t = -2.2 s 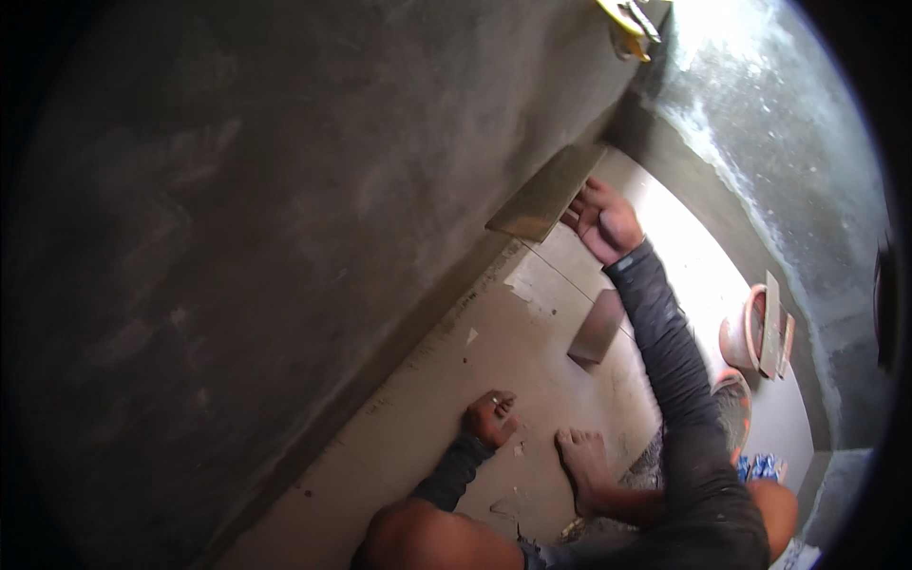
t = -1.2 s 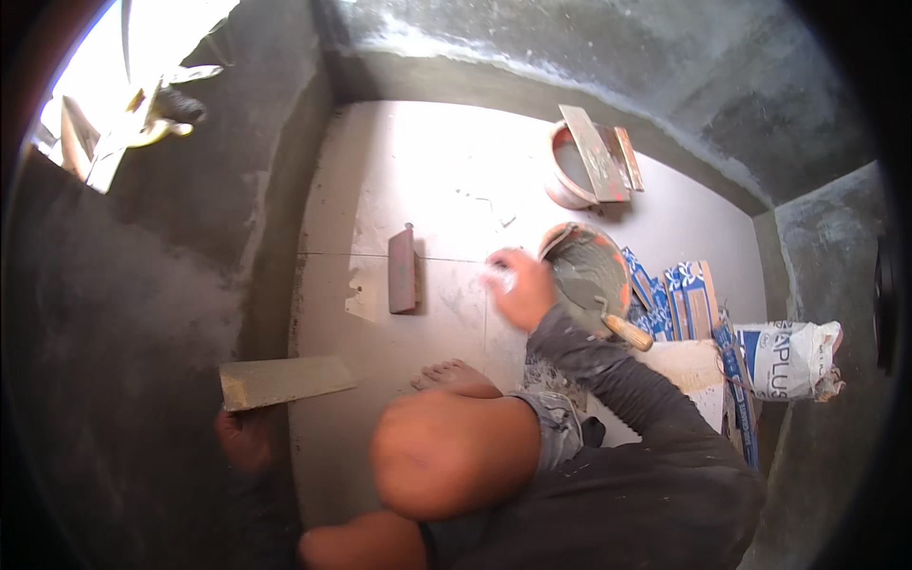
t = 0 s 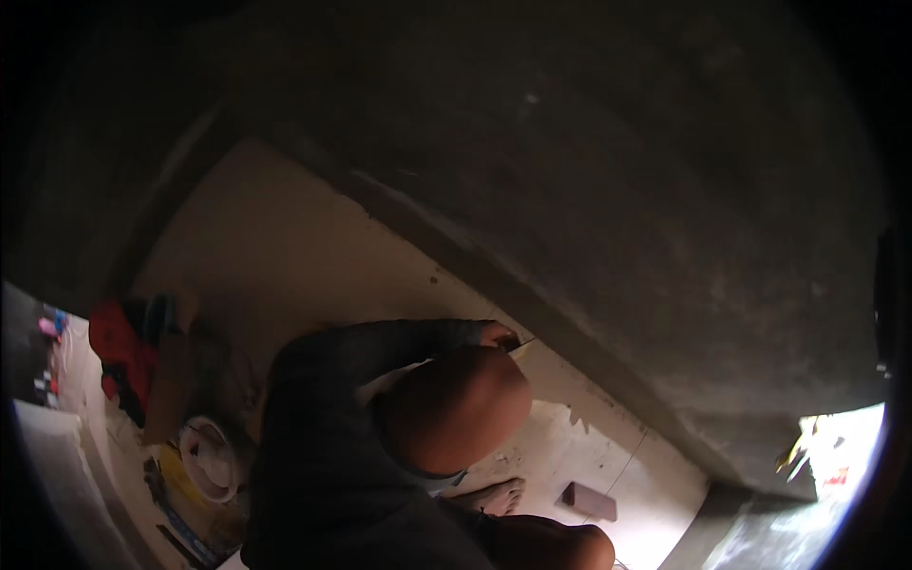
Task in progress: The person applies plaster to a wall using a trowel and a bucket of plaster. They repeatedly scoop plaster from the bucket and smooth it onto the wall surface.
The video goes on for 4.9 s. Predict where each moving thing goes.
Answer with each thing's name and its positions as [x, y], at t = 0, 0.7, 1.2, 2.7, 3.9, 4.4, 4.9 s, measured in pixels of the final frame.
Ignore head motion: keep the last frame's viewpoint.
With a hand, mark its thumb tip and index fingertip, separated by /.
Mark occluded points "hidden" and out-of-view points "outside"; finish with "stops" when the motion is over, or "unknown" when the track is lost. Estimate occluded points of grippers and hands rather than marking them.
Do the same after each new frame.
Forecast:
rectangular plastering float: [519, 345] [253, 281] [89, 310] [182, 50] [324, 243] [303, 265] [298, 278]
orange plaster bucket: hidden [806, 495] [879, 276] [186, 333] [326, 338] [318, 332] [318, 332]
wooden-handled scooping trowel: hidden hidden hidden [155, 308] [296, 330] [315, 340] [325, 345]
left hand: [503, 356]/[522, 346] [227, 309]/[236, 309] [67, 335]/[83, 331] [185, 31]/[198, 34] [333, 223]/[352, 237] [327, 245]/[334, 265] [309, 265]/[318, 277]
right hand: [602, 507]/[589, 519] [725, 330]/[735, 364] [818, 190]/[849, 220] [141, 365]/[133, 348] [278, 360]/[278, 371] [284, 338]/[289, 353] [290, 352]/[292, 361]

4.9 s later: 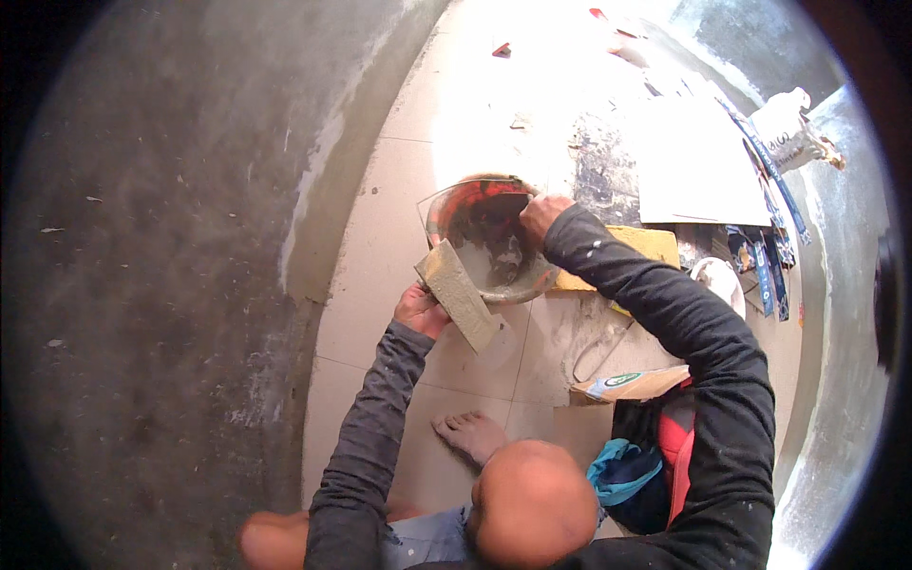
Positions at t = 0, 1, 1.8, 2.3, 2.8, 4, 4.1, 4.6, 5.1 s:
rectangular plastering float: [459, 294] [443, 276] [458, 277] [454, 277] [460, 235] [485, 202] [487, 206] [497, 211] [442, 200]
wooden-handled scooping trowel: [506, 211] [517, 216] [504, 229] [511, 248] [545, 210] [559, 173] [553, 167] [533, 200] [549, 227]
left hand: [438, 286]/[446, 268] [427, 272]/[438, 250] [441, 268]/[448, 253] [430, 265]/[444, 249] [437, 236]/[434, 218] [471, 207]/[467, 172] [470, 205]/[471, 172] [454, 191]/[486, 164] [420, 215]/[411, 184]
right hand: [536, 225]/[541, 225] [546, 226]/[552, 219] [540, 235]/[544, 234] [539, 245]/[550, 249] [598, 234]/[596, 246] [617, 240]/[612, 211] [610, 233]/[605, 205] [569, 243]/[566, 221] [575, 237]/[569, 231]

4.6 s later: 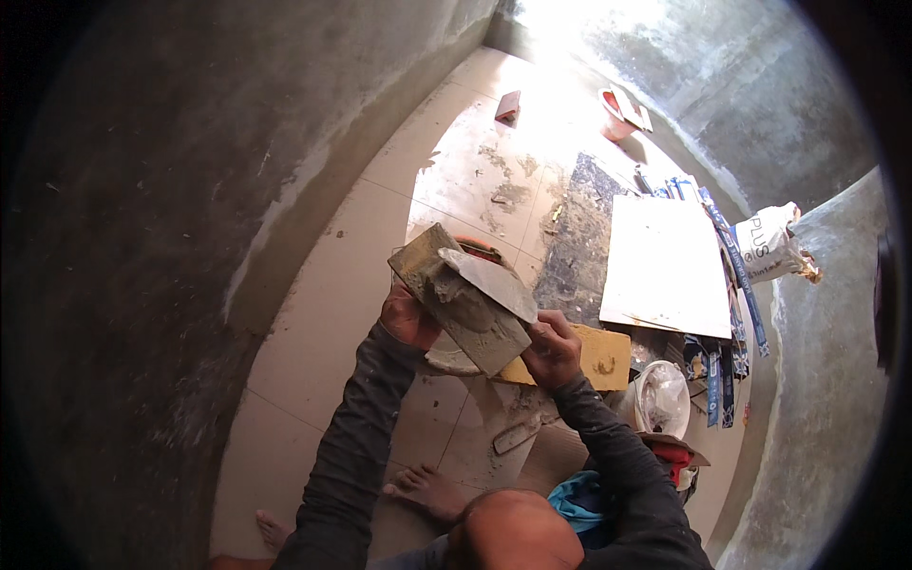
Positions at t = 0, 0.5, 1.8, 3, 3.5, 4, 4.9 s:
rectangular plastering float: [456, 302] [403, 275] [275, 355] [268, 356] [259, 359] [263, 361] [263, 378]
wooden-handled scooping trowel: [496, 288] [506, 317] [484, 322] stops
left hand: [417, 273]/[458, 249] [378, 285]/[376, 248] [274, 377]/[270, 376] [266, 374]/[265, 372] [259, 388]/[262, 384] [262, 390]/[264, 387] [260, 405]/[262, 402]
right hand: [523, 340]/[525, 318] [530, 333]/[526, 326] [288, 342]/[292, 342] [276, 334]/[279, 331] [270, 344]/[269, 340] [276, 345]/[277, 346] [275, 365]/[277, 363]

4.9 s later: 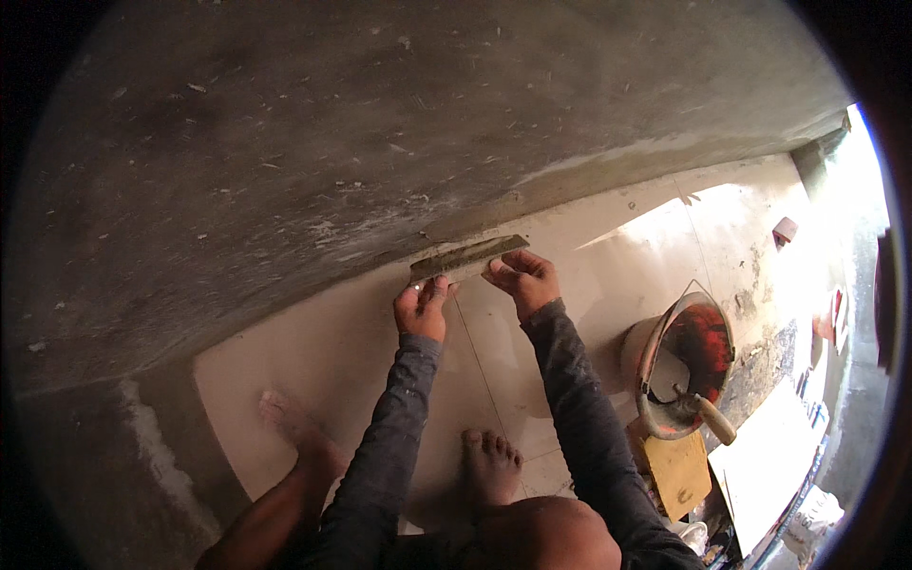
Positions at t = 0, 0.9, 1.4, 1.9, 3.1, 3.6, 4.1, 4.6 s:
rectangular plastering float: [469, 258] [453, 254] [437, 256] [415, 267] [486, 241] [501, 240] [509, 207] [466, 251]
left hand: [441, 278]/[442, 275] [432, 268]/[427, 267] [408, 277]/[413, 277] [386, 294]/[390, 289] [467, 256]/[461, 255] [484, 255]/[482, 260] [483, 245]/[479, 239] [447, 265]/[444, 265]
right hand: [497, 260]/[498, 259] [481, 249]/[484, 246] [468, 254]/[470, 255] [445, 270]/[449, 268] [512, 236]/[512, 235] [534, 235]/[533, 234] [544, 218]/[542, 218] [494, 246]/[496, 245]

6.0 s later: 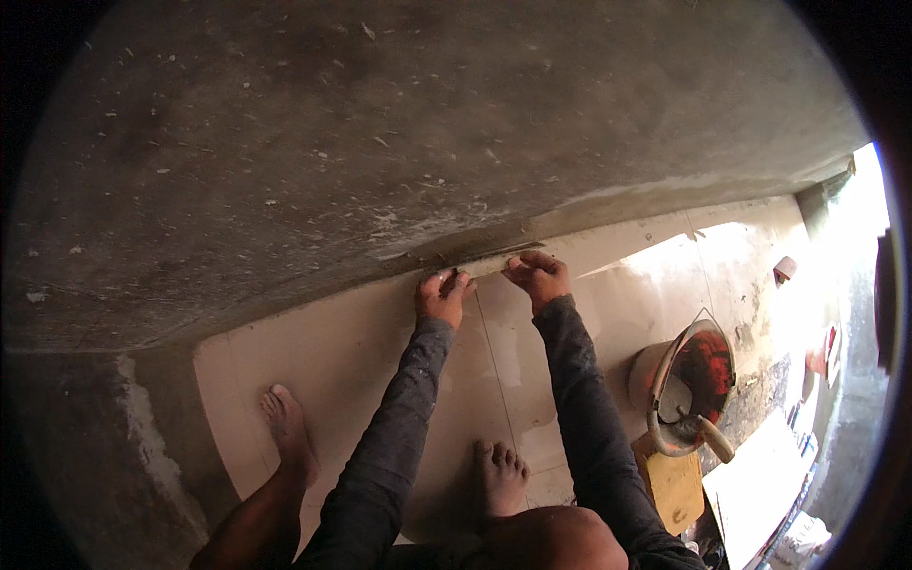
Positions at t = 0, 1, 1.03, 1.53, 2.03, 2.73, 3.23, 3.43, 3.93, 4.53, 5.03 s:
rectangular plastering float: [484, 262] [408, 281] [407, 275] [503, 343] [591, 388] [614, 421] [616, 422] [615, 422] [607, 413] [706, 384] [711, 390]
wooden-handled scooping trowel: [694, 422] [694, 422] [694, 422] [694, 422] [673, 391] [691, 395] [672, 403] [671, 404] [667, 398] [744, 397] [715, 409]
left hand: [463, 273]/[462, 275] [384, 289]/[379, 291] [383, 289]/[379, 290] [480, 366]/[480, 345] [552, 389]/[564, 351] [594, 408]/[598, 392] [601, 407]/[606, 397] [597, 407]/[602, 392] [580, 405]/[594, 372] [693, 373]/[719, 348] [701, 382]/[722, 369]
right hand: [515, 259]/[516, 259] [431, 279]/[436, 280] [431, 279]/[436, 279] [616, 387]/[618, 377] [699, 410]/[704, 410] [700, 427]/[701, 432] [666, 443]/[688, 439] [663, 442]/[684, 438] [689, 442]/[690, 441] [719, 471]/[734, 460] [689, 463]/[712, 458]

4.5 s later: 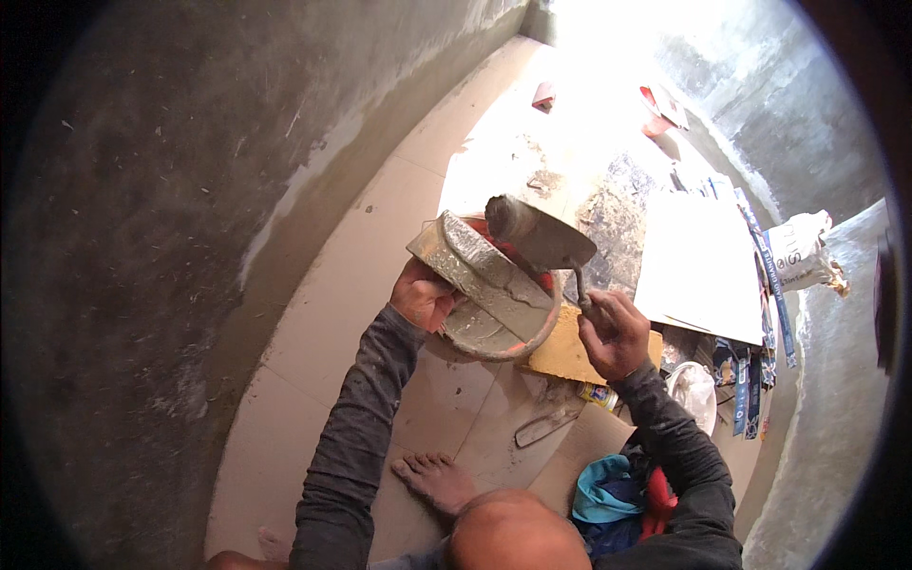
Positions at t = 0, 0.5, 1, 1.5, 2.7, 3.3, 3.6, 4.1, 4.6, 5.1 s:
rectangular plastering float: [479, 276] [488, 276] [471, 279] [471, 279] [263, 403] [233, 402] [251, 410] [241, 404] [251, 402] [256, 398]
wooden-handled scooping trowel: [547, 239] [536, 275] [588, 271] [554, 294] [513, 303] stops
left hand: [454, 282]/[458, 239] [470, 281]/[478, 251] [428, 271]/[452, 227] [437, 282]/[446, 230] [265, 431]/[259, 429] [237, 425]/[236, 424] [250, 433]/[253, 432] [241, 423]/[246, 423] [247, 417]/[251, 415] [257, 420]/[263, 418]
right hand: [588, 321]/[592, 297] [558, 338]/[568, 317] [596, 338]/[606, 319] [588, 337]/[585, 319] [283, 398]/[278, 395] [242, 388]/[245, 385] [259, 400]/[263, 399] [248, 390]/[253, 389] [255, 388]/[258, 386] [265, 386]/[270, 387]

